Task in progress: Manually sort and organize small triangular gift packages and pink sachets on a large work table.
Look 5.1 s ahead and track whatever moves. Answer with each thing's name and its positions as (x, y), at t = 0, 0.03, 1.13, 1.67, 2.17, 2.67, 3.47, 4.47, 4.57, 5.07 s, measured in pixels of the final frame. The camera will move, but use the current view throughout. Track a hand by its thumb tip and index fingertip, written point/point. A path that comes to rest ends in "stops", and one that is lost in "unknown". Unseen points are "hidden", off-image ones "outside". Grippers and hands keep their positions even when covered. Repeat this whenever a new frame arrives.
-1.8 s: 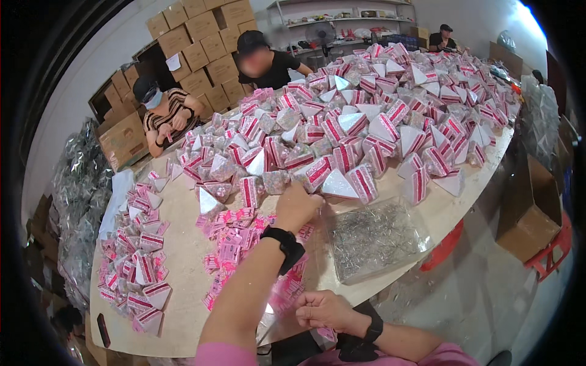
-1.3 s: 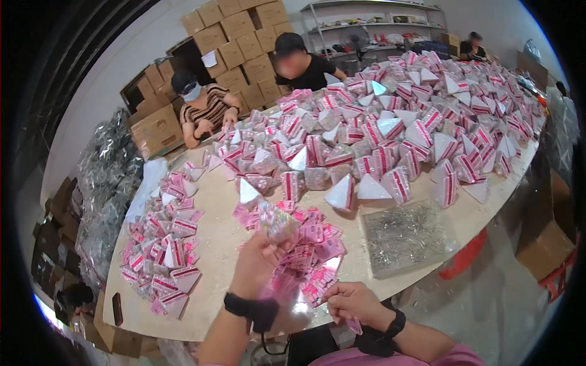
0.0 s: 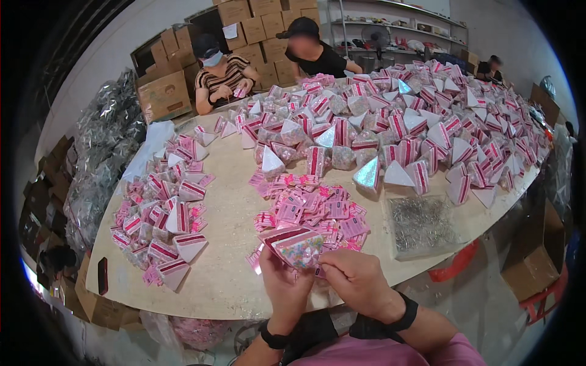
triangular cake-slice package with pink stripe: (295, 247) (295, 247) (295, 249) (298, 249) (298, 250) (181, 216) stops
pink paper tag: (321, 272) (322, 272) (323, 269) (323, 272) (344, 282) (197, 220) hidden hidden hidden hidden
left hand: (313, 267)/(276, 238) (313, 266)/(276, 237) (308, 270)/(281, 243) (306, 268)/(283, 242) (310, 269)/(282, 244) (278, 287)/(263, 253) (369, 335)/(380, 309) (324, 356)/(328, 339) (331, 353)/(335, 335) (334, 333)/(341, 317)
right hand: (325, 269)/(321, 260) (326, 269)/(321, 260) (329, 265)/(329, 261) (326, 266)/(327, 261) (316, 257)/(317, 249) (380, 262)/(376, 262) (405, 296)/(398, 298) (411, 235)/(410, 230) (408, 233)/(408, 226) (422, 217)/(426, 213)

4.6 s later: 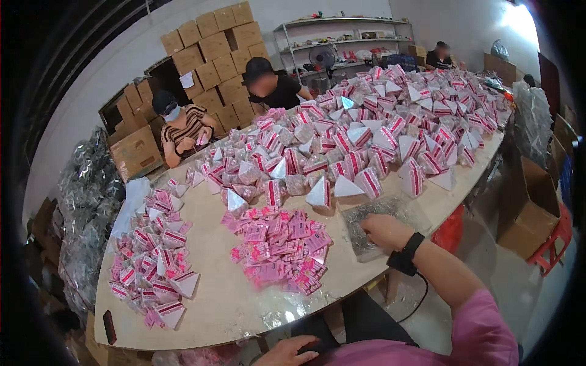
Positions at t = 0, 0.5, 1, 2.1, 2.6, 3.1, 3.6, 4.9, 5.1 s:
triangular cake-slice package with shiny side: (320, 195) (320, 195) (320, 195) (308, 182) (277, 239) (237, 252) (308, 204) (314, 198) (314, 198)
pink paper tag: hidden hidden hidden hidden hidden hidden (255, 222) (253, 248) (267, 242)
left hand: (318, 355)/(319, 339) (314, 336)/(318, 322) (290, 309)/(293, 296) (314, 182)/(305, 178) (249, 236)/(275, 227) (232, 245)/(239, 241) (260, 226)/(252, 212) (237, 231)/(236, 231) (249, 233)/(248, 234)
right hand: (368, 236)/(368, 230) (375, 218)/(379, 214) (380, 208)/(379, 210) (379, 215)/(377, 216) (351, 239)/(349, 237) (315, 287)/(315, 288) (325, 284)/(324, 283) (325, 285)/(322, 283) (310, 266)/(309, 264)

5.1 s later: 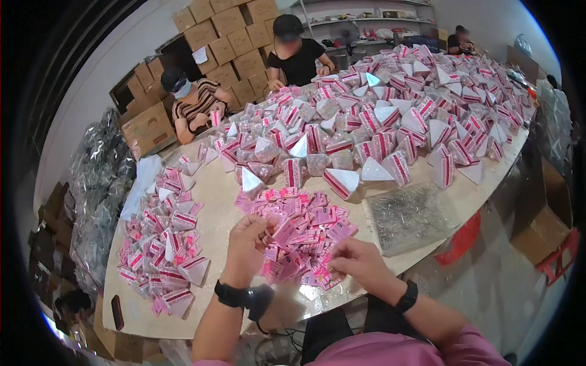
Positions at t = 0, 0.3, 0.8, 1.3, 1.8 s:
pink paper tag: (284, 231) (298, 237) (299, 242) (296, 254) (319, 291)
left hand: (264, 221)/(262, 222) (281, 228)/(284, 231) (289, 243)/(293, 239) (288, 244)/(285, 247) (297, 278)/(303, 255)
right hand: (332, 261)/(330, 259) (307, 229)/(307, 225) (305, 229)/(306, 228) (298, 239)/(292, 242) (298, 268)/(296, 275)

